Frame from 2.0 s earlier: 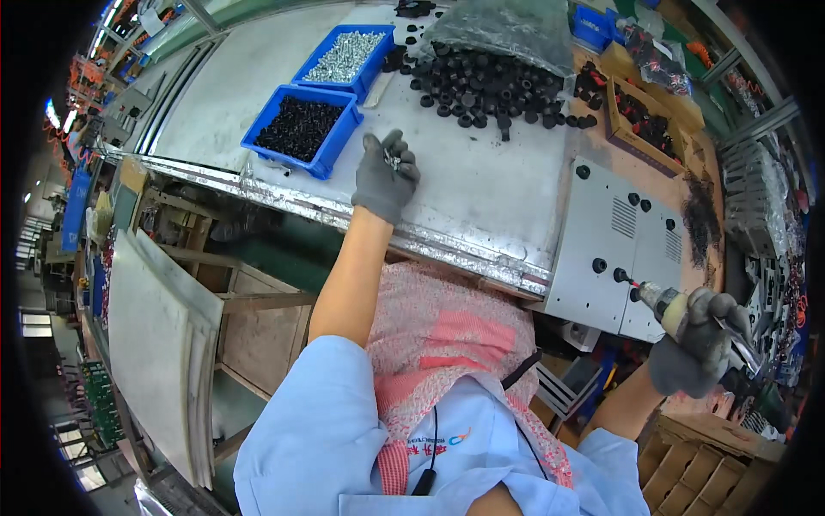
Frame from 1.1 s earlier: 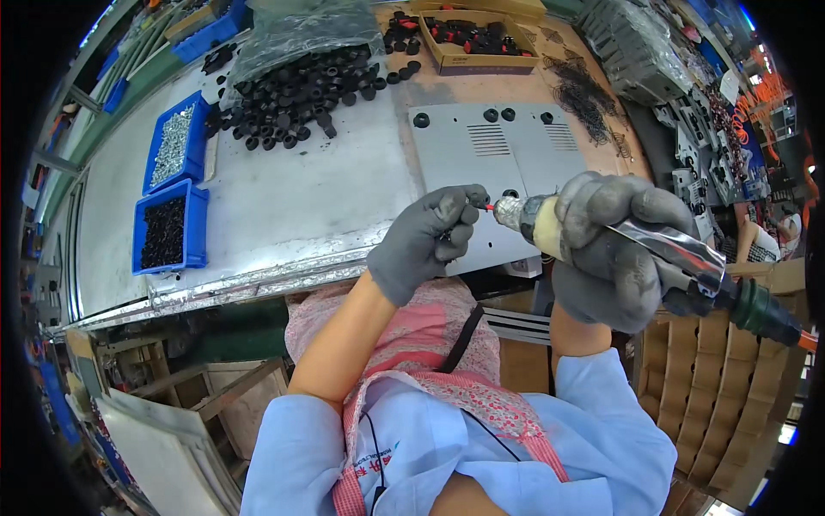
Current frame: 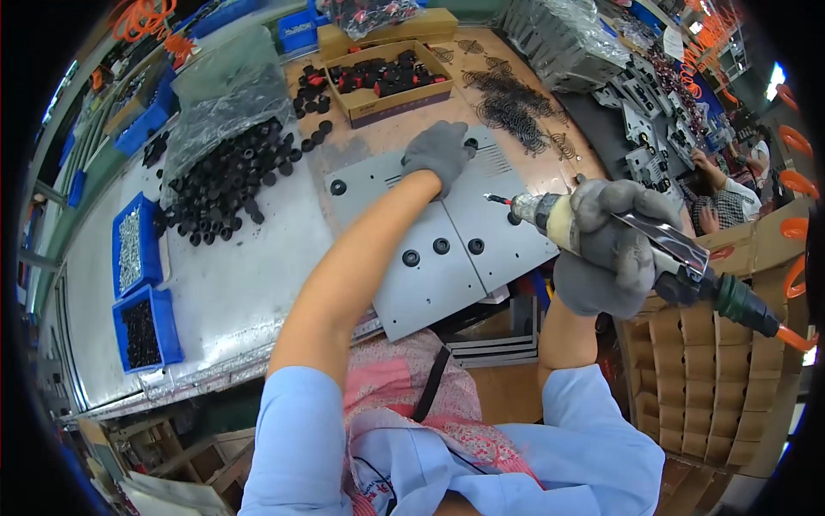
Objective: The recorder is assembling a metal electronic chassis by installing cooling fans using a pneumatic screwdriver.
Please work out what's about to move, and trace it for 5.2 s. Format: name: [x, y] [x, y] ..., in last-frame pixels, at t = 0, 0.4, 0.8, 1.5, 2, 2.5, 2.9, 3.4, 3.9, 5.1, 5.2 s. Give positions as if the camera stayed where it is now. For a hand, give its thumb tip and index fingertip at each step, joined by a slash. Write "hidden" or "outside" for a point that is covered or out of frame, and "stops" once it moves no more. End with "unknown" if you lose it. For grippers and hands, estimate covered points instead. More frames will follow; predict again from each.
pneumatic screwdriver: [632, 248] [619, 170] [556, 100] [526, 76] [613, 127] [620, 329] [606, 362] [609, 368] [636, 348] [642, 239] [641, 237]
handful of silver screws: hidden hidden hidden hidden [448, 134] [452, 278] [457, 276] [464, 274] [472, 271] hidden hidden
black rubber foot: [514, 217] [514, 217] [514, 217] [514, 217] [514, 217] [514, 217] [514, 217] [514, 217] [514, 217] [553, 247] [554, 248]
left hand: [470, 152]/[460, 135] [487, 145]/[479, 136] [494, 146]/[485, 140] [486, 143]/[478, 140] [452, 105]/[460, 117] [451, 250]/[472, 248] [453, 273]/[469, 276] [464, 259]/[480, 288] [493, 238]/[505, 247] [547, 253]/[547, 241] [546, 253]/[546, 241]
right hand: [643, 252]/[652, 192] [598, 142]/[600, 116] [525, 87]/[531, 80] [496, 78]/[508, 69] [554, 109]/[563, 89] [619, 346]/[642, 278] [606, 383]/[637, 317] [604, 391]/[636, 338] [638, 377]/[678, 326] [617, 220]/[626, 206] [616, 217]/[624, 203]

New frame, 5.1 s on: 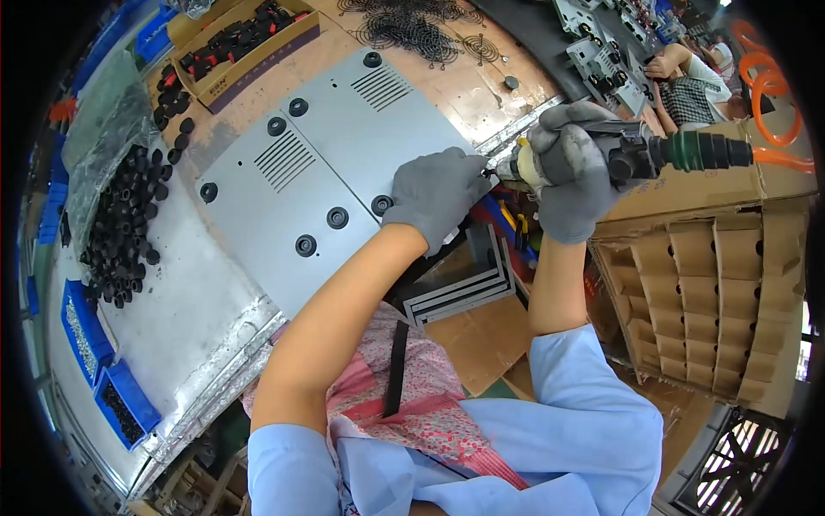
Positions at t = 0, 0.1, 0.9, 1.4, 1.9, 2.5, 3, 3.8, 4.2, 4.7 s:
pneumatic screwdriver: [612, 155] [611, 152] [649, 364] [520, 462] [478, 469] [485, 458] [597, 393] [552, 230] [549, 225] [529, 450]
handful of silver screws: hidden hidden [387, 188] [364, 306] [363, 315] [358, 326] hidden hidden hidden [350, 281]
black rubber foot: [382, 204] [382, 204] [382, 204] [382, 204] [382, 204] [382, 204] [388, 194] [422, 230] [422, 223] [412, 231]
left hand: [483, 184]/[481, 167] [483, 184]/[481, 168] [357, 140]/[405, 144] [344, 271]/[382, 257] [338, 274]/[383, 268] [336, 274]/[394, 285] [403, 213]/[378, 185] [423, 242]/[414, 221] [424, 235]/[411, 224] [305, 251]/[359, 233]
right hand: [570, 131]/[580, 109] [568, 126]/[577, 106] [659, 377]/[716, 309] [536, 480]/[548, 430] [478, 481]/[469, 423] [511, 462]/[510, 449] [623, 409]/[678, 355] [483, 216]/[490, 172] [472, 215]/[484, 166] [526, 456]/[550, 397]

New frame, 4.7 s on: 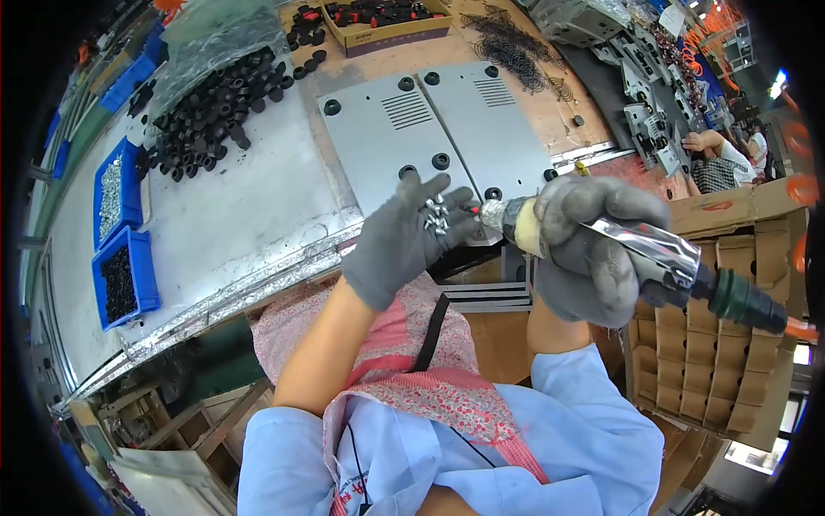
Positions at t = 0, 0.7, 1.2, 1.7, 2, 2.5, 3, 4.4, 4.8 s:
pneumatic screwdriver: [621, 252] [595, 276] [612, 266] [630, 246] [604, 218] [583, 192] [618, 253] [564, 280] [592, 271]
handful of silver screws: [436, 215] [427, 251] hidden hidden hidden hidden [415, 197] [407, 262] hidden
black rubber foot: [441, 161] [441, 161] [441, 161] [472, 202] [476, 210] [476, 209] [470, 205] stops
left hand: [413, 174]/[454, 182] [429, 198]/[444, 219] [442, 185]/[446, 194] [477, 203]/[469, 191] [476, 223]/[471, 208] [473, 220]/[475, 202] [396, 155]/[433, 165] [412, 215]/[433, 221] [409, 182]/[400, 165]
right hand: [616, 269]/[633, 188] [586, 302]/[604, 213] [614, 298]/[643, 211] [618, 253]/[634, 189] [567, 214]/[571, 165] [532, 186]/[535, 152] [617, 274]/[636, 190] [558, 306]/[576, 210] [597, 306]/[629, 215]

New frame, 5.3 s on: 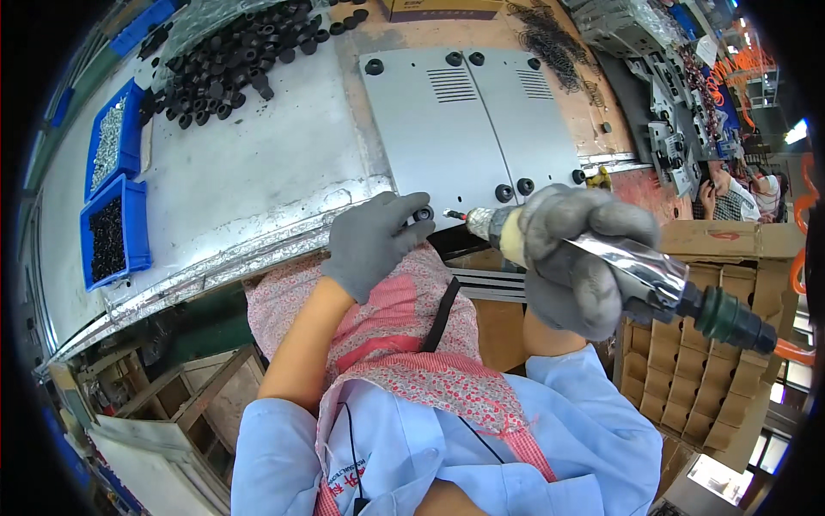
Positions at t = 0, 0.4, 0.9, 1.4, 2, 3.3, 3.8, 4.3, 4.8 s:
pneumatic screwdriver: [606, 267] [553, 216] [536, 201] [562, 183] [559, 186] [525, 220] [544, 199] [470, 201] [413, 240]
left hand: [427, 227]/[423, 204] [428, 233]/[427, 208] [425, 234]/[427, 208] [431, 231]/[426, 206] [431, 230]/[428, 205] [429, 234]/[429, 207] [428, 227]/[426, 206] [304, 152]/[369, 176] [328, 158]/[381, 184]
right hand: [594, 287]/[611, 202] [503, 226]/[520, 173] [506, 214]/[514, 159] [560, 178]/[548, 128] [551, 189]/[542, 132] [492, 239]/[493, 172] [473, 202]/[486, 155] [437, 219]/[430, 176] [414, 285]/[432, 210]

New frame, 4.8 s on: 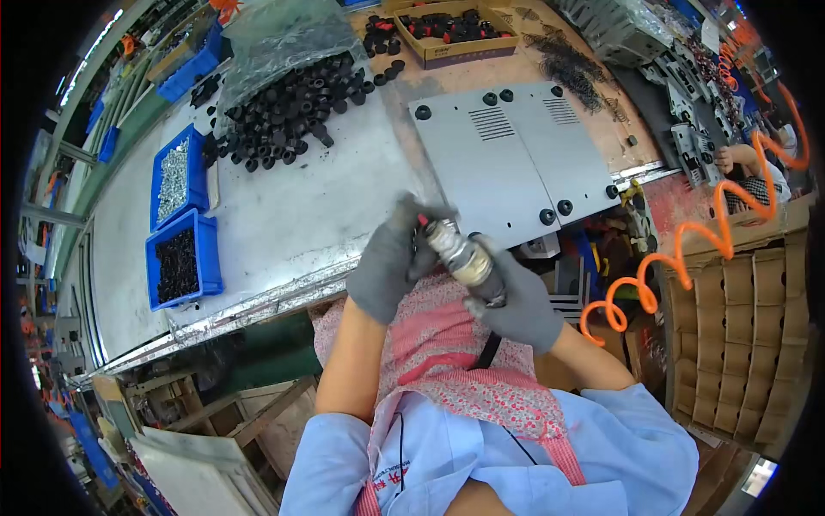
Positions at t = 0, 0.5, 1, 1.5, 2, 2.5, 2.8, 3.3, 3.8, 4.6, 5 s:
pneumatic screwdriver: [469, 263] [512, 285] [529, 300] [573, 327] [579, 323] [574, 303] [576, 297] [577, 287] [566, 317] [520, 334] [516, 324]
handful of silver screws: hidden [432, 233] [457, 244] [522, 259] [534, 270] [507, 286] [510, 290] [507, 291] [494, 283] [476, 294] [482, 283]
left hand: [394, 194]/[439, 215] [420, 198]/[442, 196] [458, 206]/[469, 200] [525, 226]/[532, 216] [549, 236]/[553, 224] [517, 260]/[522, 257] [518, 269]/[524, 264] [521, 261]/[525, 271] [500, 251]/[508, 252] [472, 258]/[490, 259] [472, 248]/[500, 256]
right hand: [471, 303]/[484, 236] [504, 321]/[520, 260] [520, 331]/[527, 277] [562, 346]/[562, 303] [563, 345]/[574, 301] [563, 317]/[574, 286] [566, 312]/[580, 279] [562, 308]/[587, 275] [554, 335]/[571, 296] [516, 353]/[526, 311] [507, 346]/[527, 304]

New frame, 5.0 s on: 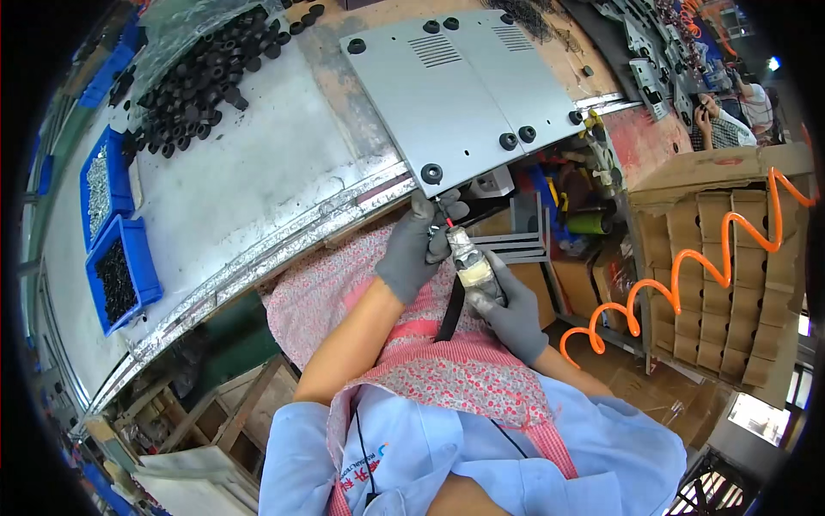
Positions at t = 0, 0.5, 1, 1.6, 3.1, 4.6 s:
pneumatic screwdriver: [476, 275] [471, 270] [550, 223] [638, 126] [633, 91] [570, 209]
handful of silver screws: [432, 232] [436, 229] [419, 227] [385, 222] hidden hidden
left hand: [415, 195]/[449, 199] [424, 193]/[453, 197] [414, 196]/[435, 197] [375, 187]/[388, 185] [343, 165]/[350, 135] [450, 193]/[458, 151]
right hand: [470, 299]/[486, 250] [462, 298]/[486, 253] [540, 250]/[566, 208] [616, 128]/[616, 120] [585, 109]/[588, 104] [558, 214]/[577, 186]

